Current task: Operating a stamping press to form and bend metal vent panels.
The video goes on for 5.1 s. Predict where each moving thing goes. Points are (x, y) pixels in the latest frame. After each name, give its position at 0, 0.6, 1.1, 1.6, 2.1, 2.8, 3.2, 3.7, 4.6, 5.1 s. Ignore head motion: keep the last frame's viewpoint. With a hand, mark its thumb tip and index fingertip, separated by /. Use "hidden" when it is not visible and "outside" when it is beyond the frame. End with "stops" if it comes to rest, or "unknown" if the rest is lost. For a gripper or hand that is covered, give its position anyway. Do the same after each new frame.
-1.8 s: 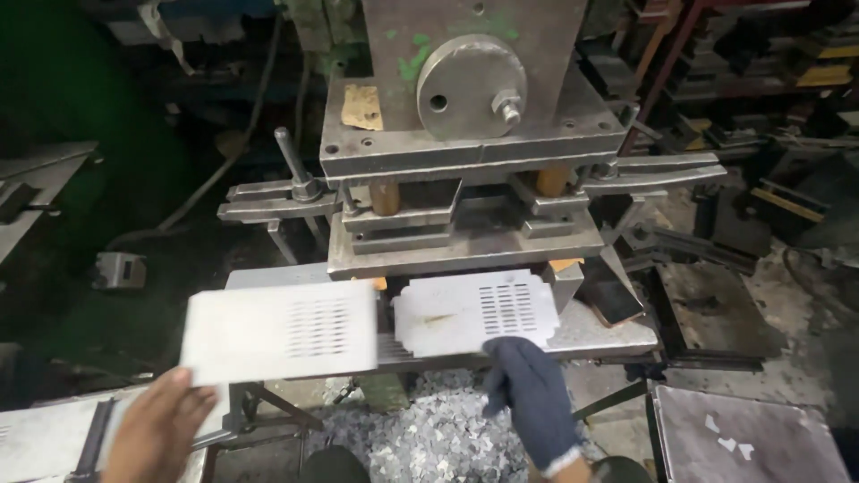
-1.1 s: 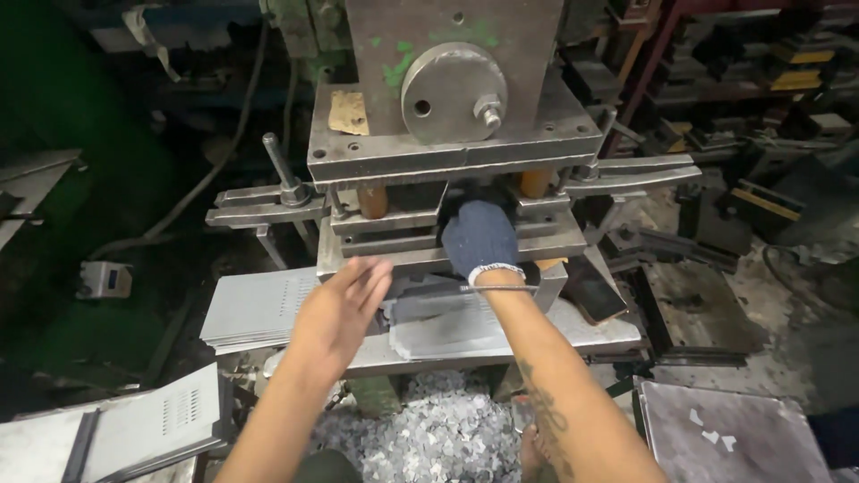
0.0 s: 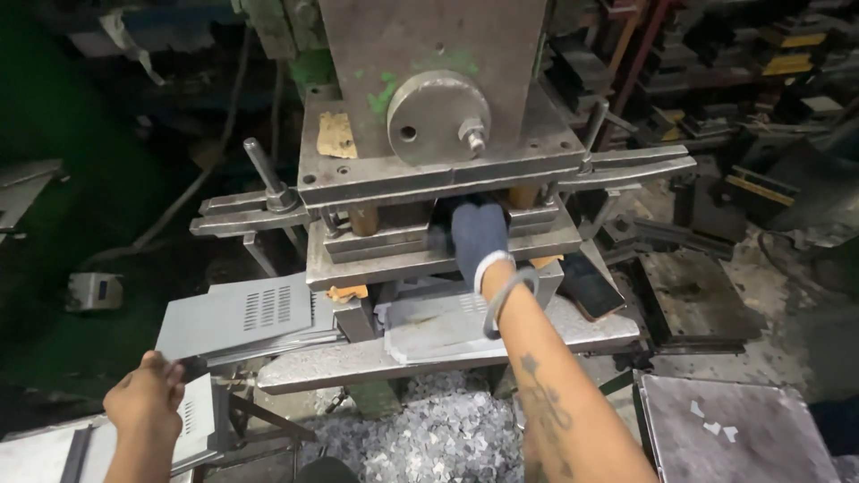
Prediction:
slotted metal vent panel: hidden (464, 309) (445, 323) (445, 323) (445, 323) hidden hidden hidden hidden hidden
slotted metal vent panel: (236, 317) (243, 320) (430, 238) hidden hidden (429, 288) (414, 328) stops
slotted metal vent panel: hidden hidden (271, 307) (271, 307) (271, 307) (206, 335) (370, 301) hidden hidden (449, 281)
slotted metal vent panel: hidden hidden hidden hidden hidden (240, 313) (240, 313) (240, 313) (236, 314) (194, 348)
left hand: (158, 351)/(166, 357) (147, 375)/(163, 378) (365, 254)/(386, 259) (211, 319)/(232, 310) (199, 331)/(199, 333) (121, 388)/(136, 386) (263, 335)/(284, 334) (322, 281)/(342, 279) (164, 346)/(171, 351) (101, 411)/(122, 411)
right hand: (462, 214)/(461, 219) (491, 340)/(473, 346) (457, 243)/(458, 252) (456, 209)/(466, 219) (463, 214)/(471, 224) (482, 320)/(463, 325) (462, 340)/(456, 344) (450, 217)/(458, 224) (459, 216)/(456, 228) (486, 315)/(469, 323)

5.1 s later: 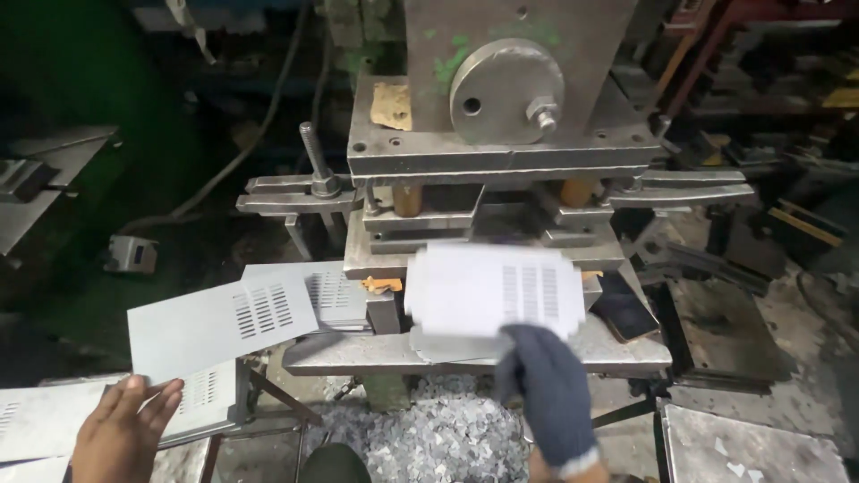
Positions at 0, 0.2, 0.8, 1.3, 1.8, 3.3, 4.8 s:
slotted metal vent panel: (494, 291) (482, 321) (466, 339) (466, 339) (466, 339) (466, 339) hidden
slotted metal vent panel: (223, 326) (256, 301) (500, 256) (505, 258) hidden (492, 280) (477, 336)
slotted metal vent panel: (326, 291) (326, 291) (326, 291) (326, 291) (326, 291) (214, 330) hidden
left hand: (131, 377)/(148, 378) (173, 353)/(187, 353) (413, 293)/(429, 296) (409, 278)/(429, 286) (328, 327)/(347, 325) (121, 369)/(136, 371) (228, 321)/(216, 327)
right hand: (517, 327)/(497, 333) (512, 349)/(495, 349) (490, 316)/(481, 313) (495, 301)/(486, 301) (505, 223)/(511, 233) (515, 327)/(501, 319) (499, 227)/(506, 240)

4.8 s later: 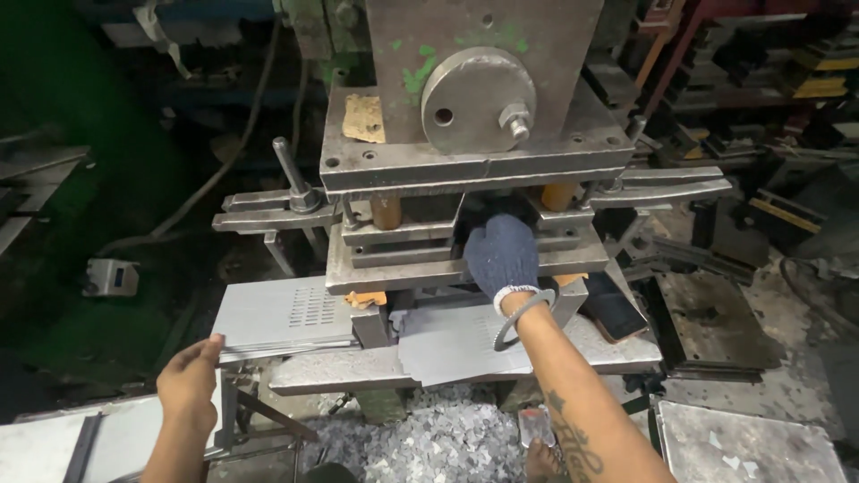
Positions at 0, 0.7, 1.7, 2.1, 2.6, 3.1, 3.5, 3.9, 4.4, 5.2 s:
slotted metal vent panel: (283, 311) (226, 346) hidden hidden hidden (447, 247) (482, 331) (454, 343) stops
slotted metal vent panel: hidden (284, 304) (284, 304) (284, 304) (284, 304) (228, 344) (349, 330) hidden hidden hidden
left hand: (211, 336)/(199, 343) (151, 408)/(161, 410) (352, 294)/(371, 287) (206, 315)/(193, 314) (204, 335)/(202, 341) (158, 409)/(172, 405) (252, 363)/(270, 361) (376, 267)/(400, 268) (202, 324)/(192, 320) (183, 393)/(194, 390)
right hand: (479, 229)/(487, 241) (488, 243)/(477, 245) (472, 224)/(481, 236) (483, 223)/(490, 235) (479, 226)/(486, 236) (478, 252)/(465, 259) (500, 355)/(482, 359) (474, 234)/(478, 239) (477, 225)/(487, 236) (483, 233)/(486, 236)

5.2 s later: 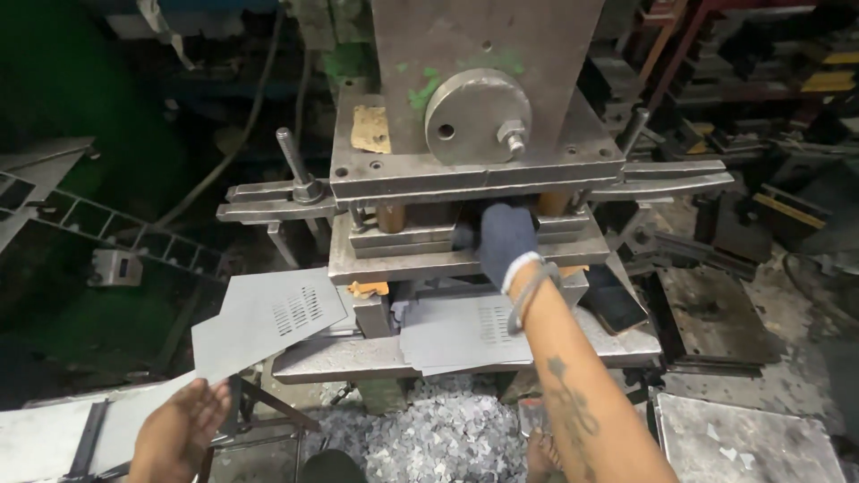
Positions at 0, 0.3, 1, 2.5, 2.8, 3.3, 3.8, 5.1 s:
slotted metal vent panel: hidden (461, 269) (459, 344) (459, 344) (459, 344) hidden hidden hidden
slotted metal vent panel: (268, 326) (216, 345) hidden hidden (478, 300) (440, 341) stops
slotted metal vent panel: hidden (294, 306) (294, 306) (285, 303) (209, 331) (467, 263) hidden (475, 285)
slotted metal vent panel: hidden hidden hidden hidden (280, 306) (280, 306) (280, 306) (232, 350)
left hand: (191, 386)/(201, 383) (137, 412)/(152, 412) (381, 266)/(404, 265) (207, 328)/(208, 337) (115, 377)/(129, 378) (380, 284)/(398, 282) (314, 342)/(329, 337) (139, 404)/(154, 403)
right hand: (487, 229)/(490, 232) (489, 303)/(475, 303) (473, 230)/(475, 238) (496, 240)/(494, 237) (512, 336)/(492, 342) (484, 306)/(479, 310) (487, 219)/(494, 229) (512, 323)/(489, 327)

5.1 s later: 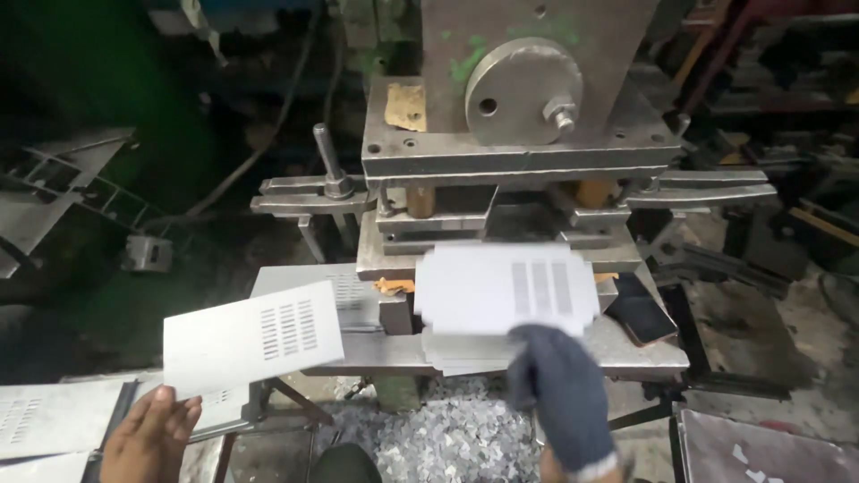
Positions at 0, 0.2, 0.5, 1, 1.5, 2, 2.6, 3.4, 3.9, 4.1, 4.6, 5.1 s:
slotted metal vent panel: (506, 288) (505, 318) (487, 338) (487, 338) (487, 338) (487, 338) hidden hidden hidden hidden hidden hidden
slotted metal vent panel: (254, 339) (359, 327) (502, 259) hidden hidden hidden (491, 351) (484, 340) (484, 340) (484, 340) (484, 340) hidden
slotted metal vent panel: (336, 282) (336, 282) (336, 282) (336, 282) (336, 282) (301, 318) (445, 294) hidden hidden hidden (497, 254) (494, 351)
slotted metal vent panel: hidden hidden hidden hidden hidden hidden (308, 303) (308, 303) (308, 303) (290, 310) (279, 323) (432, 296)
left hand: (165, 387)/(178, 387) (253, 347)/(276, 347) (411, 277)/(426, 277) (303, 306)/(315, 301) (236, 322)/(236, 323) (214, 371)/(226, 373) (337, 323)/(354, 319) (257, 313)/(258, 311) (236, 319)/(236, 322) (217, 347)/(221, 349) (198, 370)/(211, 366) (323, 323)/(345, 325)
right hand: (535, 330)/(511, 332) (528, 356)/(506, 358) (511, 311)/(504, 320) (520, 225)/(525, 237) (512, 228)/(520, 240) (518, 240)/(525, 238) (522, 355)/(508, 357) (517, 228)/(523, 239) (515, 225)/(522, 237) (514, 225)/(521, 236) (527, 264)/(514, 273) (533, 361)/(519, 358)

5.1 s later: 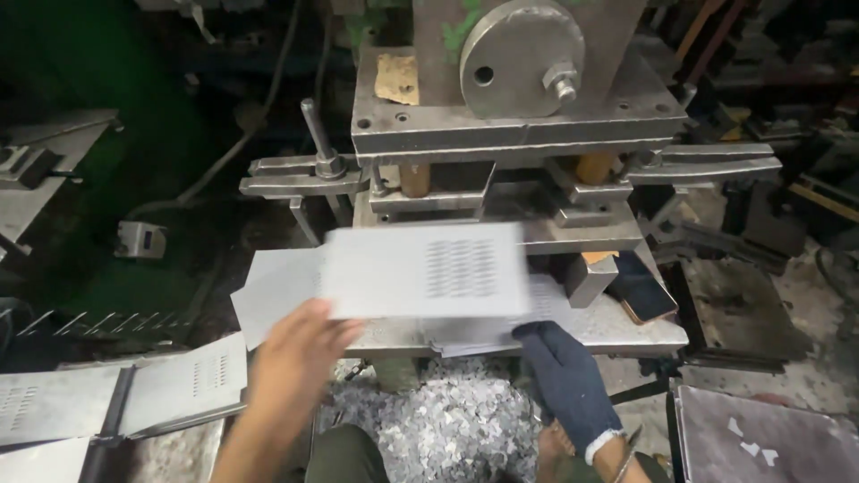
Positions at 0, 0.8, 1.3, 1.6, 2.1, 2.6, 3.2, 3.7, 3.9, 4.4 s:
slotted metal vent panel: (424, 271) hidden hidden hidden (501, 307) (481, 310) stops
slotted metal vent panel: (275, 302) (275, 302) (301, 291) (279, 309) (334, 302) hidden hidden hidden hidden (501, 294)
slotted metal vent panel: hidden hidden hidden hidden (303, 268) (303, 268) (303, 268) (278, 283) (284, 288) (216, 337)
left hand: (316, 303)/(339, 304) (286, 363)/(302, 361) (220, 335)/(242, 336) (210, 363)/(219, 359) (237, 353)/(255, 351) (405, 234)/(422, 238) (244, 296)/(225, 307) (199, 321)/(201, 321) (204, 335)/(221, 338) (129, 383)/(145, 379)
right hand: (528, 337)/(514, 334) (510, 203)/(517, 216) (504, 204)/(512, 215) (511, 207)/(506, 216) (532, 349)/(513, 349) (505, 204)/(508, 212) (506, 201)/(512, 212) (506, 199)/(511, 209) (510, 202)/(508, 205) (527, 340)/(508, 344)

